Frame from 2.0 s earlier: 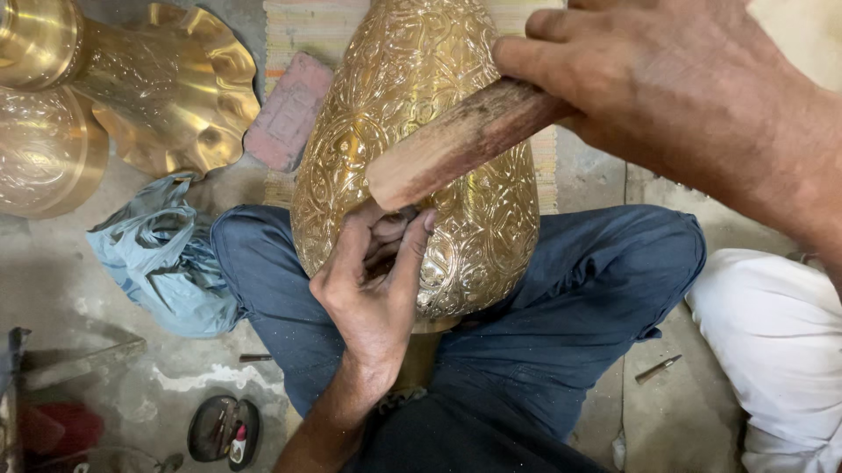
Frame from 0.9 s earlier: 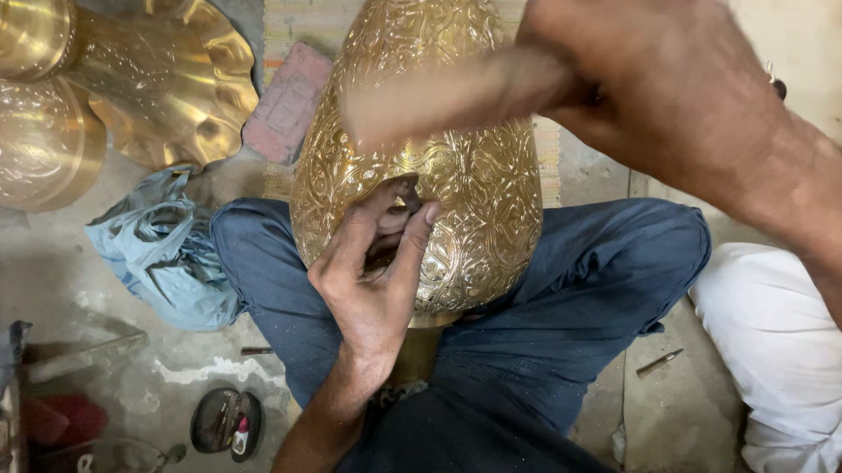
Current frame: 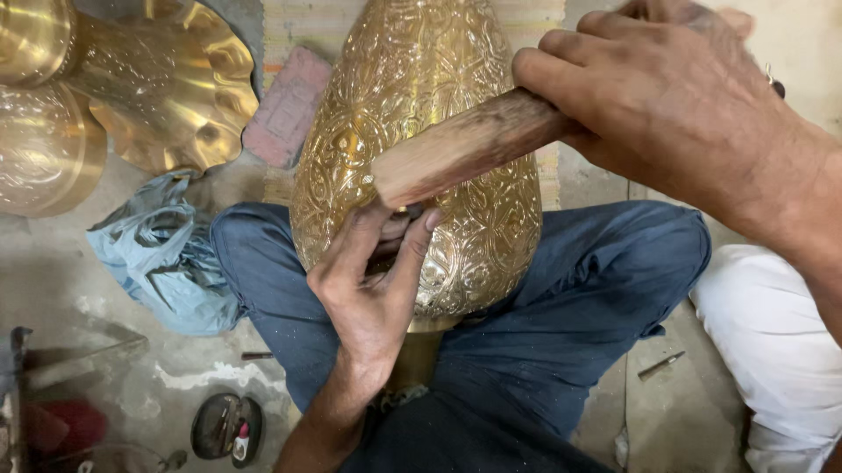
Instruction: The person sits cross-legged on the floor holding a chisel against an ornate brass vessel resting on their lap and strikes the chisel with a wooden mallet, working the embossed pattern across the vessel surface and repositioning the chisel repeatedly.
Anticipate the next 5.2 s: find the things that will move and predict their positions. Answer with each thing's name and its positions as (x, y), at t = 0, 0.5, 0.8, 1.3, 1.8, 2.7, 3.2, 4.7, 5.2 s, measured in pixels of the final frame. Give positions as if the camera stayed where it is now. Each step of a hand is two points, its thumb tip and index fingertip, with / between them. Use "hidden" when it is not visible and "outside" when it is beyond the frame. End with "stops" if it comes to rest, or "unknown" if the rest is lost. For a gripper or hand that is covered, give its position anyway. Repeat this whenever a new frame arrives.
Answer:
wooden block mallet: (487, 137) (490, 147) (491, 118) (511, 82) (515, 155) (564, 190) (575, 192) (526, 166) (550, 192)
small metal chisel: (413, 212) (417, 217) (418, 204) (422, 208) (434, 199) (469, 202) (472, 203) (446, 207) (466, 221)
left hand: (429, 216)/(407, 199) (432, 220)/(412, 198) (433, 221)/(415, 196) (434, 232)/(411, 208) (439, 226)/(438, 187) (456, 235)/(467, 194) (456, 239)/(469, 197) (452, 239)/(442, 197) (452, 255)/(465, 225)
right hand: (552, 113)/(556, 78) (557, 131)/(552, 90) (542, 129)/(555, 84) (557, 150)/(580, 103) (551, 198)/(567, 162) (590, 196)/(603, 184) (592, 207)/(606, 178) (556, 198)/(574, 164) (561, 235)/(583, 178)

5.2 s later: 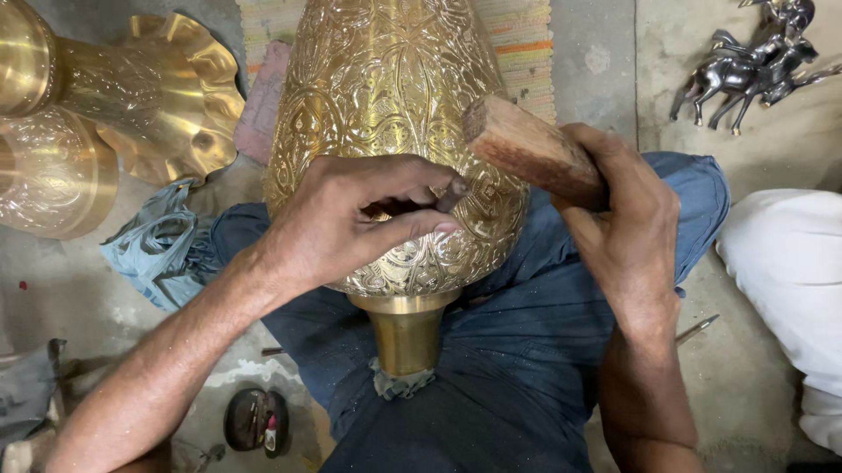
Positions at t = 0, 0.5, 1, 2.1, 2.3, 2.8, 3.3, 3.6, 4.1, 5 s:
wooden block mallet: (542, 155) (650, 180) (628, 196) (549, 207) (584, 197) (612, 194) (636, 177) (658, 185) (733, 199) (722, 186)
small metal chisel: (451, 194) (457, 217) (459, 216) (455, 219) (466, 216) (468, 211) (469, 214) (464, 209) (467, 206) (473, 204)
left hand: (440, 232)/(451, 200) (443, 246)/(456, 209) (445, 246)/(457, 207) (448, 242)/(463, 201) (450, 245)/(463, 202) (449, 243)/(461, 203) (452, 239)/(465, 202) (450, 241)/(463, 198) (451, 239)/(467, 193) (453, 235)/(470, 192)
right hand: (561, 200)/(575, 134) (580, 188)/(612, 172) (568, 194)/(597, 183) (587, 219)/(591, 196) (573, 218)/(583, 193) (567, 209)/(590, 205) (585, 193)/(619, 173) (608, 180)/(649, 171) (623, 181)/(655, 168) (603, 189)/(632, 187)

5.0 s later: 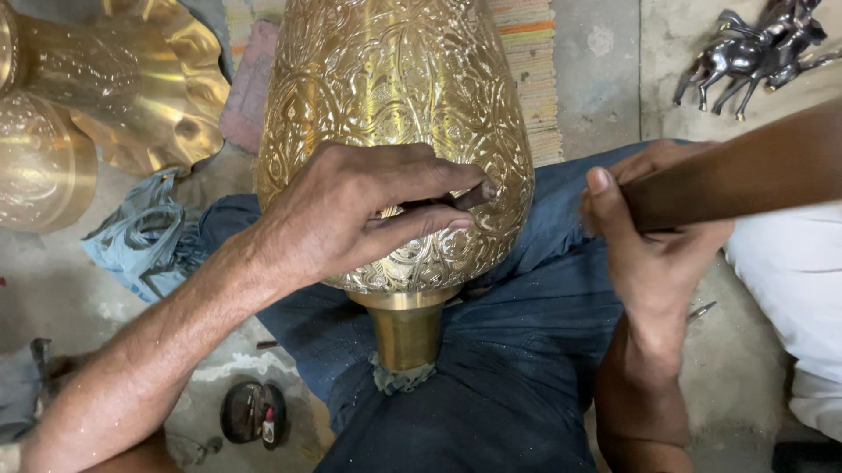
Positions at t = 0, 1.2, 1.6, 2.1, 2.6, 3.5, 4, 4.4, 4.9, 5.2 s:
wooden block mallet: (730, 175) (565, 201) (647, 178) (691, 176) (616, 204) (712, 216) (709, 203) (601, 221) (653, 223) (680, 194)
small metal chisel: (475, 196) (471, 202) (485, 198) (486, 202) (486, 204) (491, 208) stops
left hand: (454, 228)/(472, 183) (460, 231)/(479, 188) (463, 231)/(484, 182) (459, 232)/(482, 184) (463, 235)/(488, 189) (462, 237)/(495, 194) stops
right hand: (607, 178)/(637, 176) (597, 193)/(606, 177) (578, 184)/(606, 179) (583, 199)/(599, 196) (570, 207)/(602, 197) (582, 175)/(619, 170) (599, 182)/(615, 191) (583, 174)/(615, 178) (577, 177)/(597, 189) (575, 189)/(592, 203)

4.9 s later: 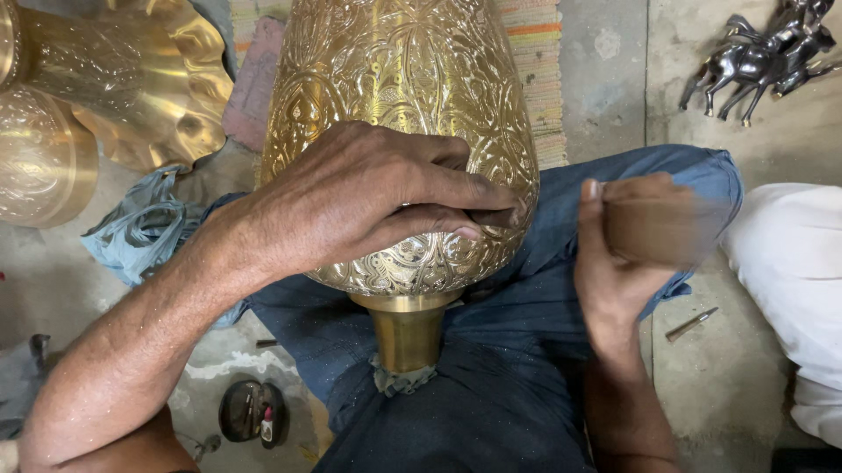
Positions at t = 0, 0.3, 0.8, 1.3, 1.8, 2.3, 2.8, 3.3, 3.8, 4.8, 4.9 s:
wooden block mallet: (658, 229) (685, 199) (565, 158) (530, 76) (592, 77) (620, 59) (606, 70) (515, 140) (553, 141) (659, 124) (526, 180)
small metal chisel: (497, 215) (497, 215) (434, 145) (427, 162) (429, 162) (435, 161) (441, 162) (442, 206) (441, 197) (452, 198) (451, 199)
left hand: (461, 243)/(503, 202) (466, 240)/(504, 200) (440, 182)/(449, 136) (431, 195)/(419, 145) (432, 197)/(419, 145) (433, 197)/(424, 148) (434, 197)/(428, 146) (441, 230)/(442, 189) (436, 229)/(436, 180) (439, 231)/(444, 187) (441, 230)/(445, 193)
right hand: (581, 181)/(602, 193) (579, 193)/(597, 207) (578, 192)/(604, 160) (591, 105)/(603, 63) (568, 105)/(609, 63) (565, 118)/(603, 88) (566, 138)/(592, 104) (551, 164)/(576, 141) (613, 155)/(616, 124) (572, 168)/(593, 162) (586, 168)/(590, 163)

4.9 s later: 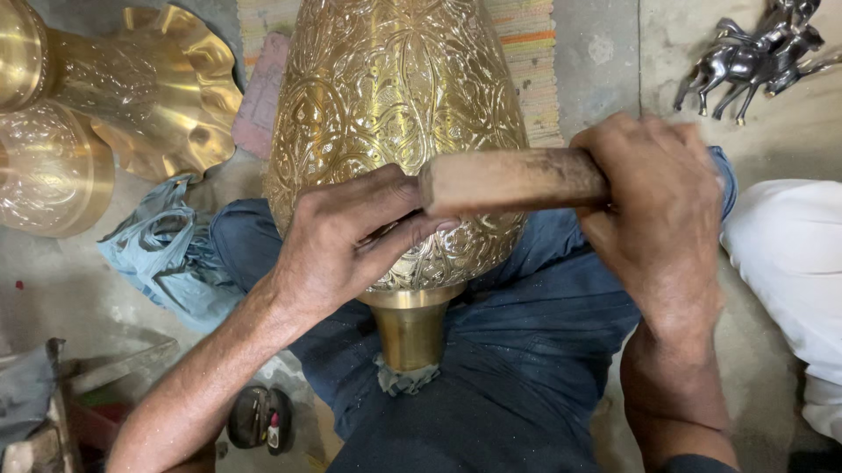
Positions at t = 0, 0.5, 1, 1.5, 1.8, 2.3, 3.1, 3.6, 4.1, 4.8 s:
wooden block mallet: (524, 180) (528, 181) (539, 185) (551, 192) (706, 160) (644, 194) (703, 163) (683, 164) (602, 188) (637, 202)
small metal chisel: (450, 199) (447, 203) (444, 208) (455, 203) (460, 200) (463, 203) (467, 207) (470, 210) stops
left hand: (441, 229)/(444, 192) (440, 231)/(442, 193) (439, 232)/(449, 191) (439, 231)/(453, 190) (442, 233)/(457, 186) (443, 234)/(459, 190) (446, 237)/(465, 195) (444, 241)/(466, 197) (445, 244)/(470, 201) (448, 242)/(480, 198)
right hand: (582, 167)/(585, 162) (592, 171)/(591, 154) (573, 164)/(585, 155) (570, 160)/(597, 160) (573, 173)/(600, 150) (574, 168)/(594, 157) (578, 177)/(609, 168) (565, 174)/(583, 181) (551, 175)/(575, 175) (566, 185)/(596, 177)

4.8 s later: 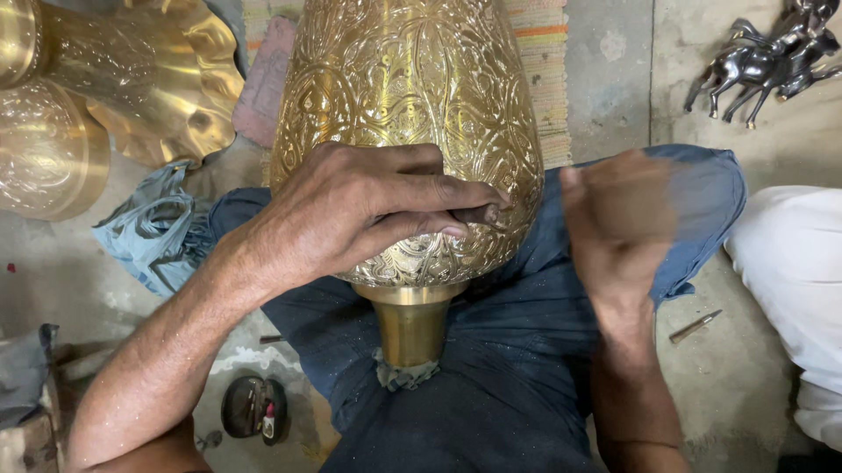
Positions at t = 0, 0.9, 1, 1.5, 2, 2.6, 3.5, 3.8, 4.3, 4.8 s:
wooden block mallet: (645, 204) (722, 228) (549, 217) (548, 222) (552, 232) (611, 183) (547, 204) (567, 197) (544, 192) (546, 192)
small metal chisel: (479, 214) (482, 217) (467, 217) (468, 217) (473, 215) (465, 196) (456, 198) (470, 192) (457, 197) (458, 196)
left hand: (454, 239)/(488, 195) (454, 239)/(489, 205) (452, 238)/(491, 205) (448, 237)/(489, 205) (443, 231)/(480, 198) (442, 222)/(466, 180) (448, 223)/(470, 182) stops
right hand: (573, 185)/(604, 177) (605, 164)/(642, 166) (565, 184)/(584, 187) (561, 181)/(580, 191) (570, 179)/(592, 187) (588, 172)/(623, 170) (589, 195)/(589, 184) (578, 184)/(605, 165) (585, 216)/(595, 188) (583, 176)/(602, 187)

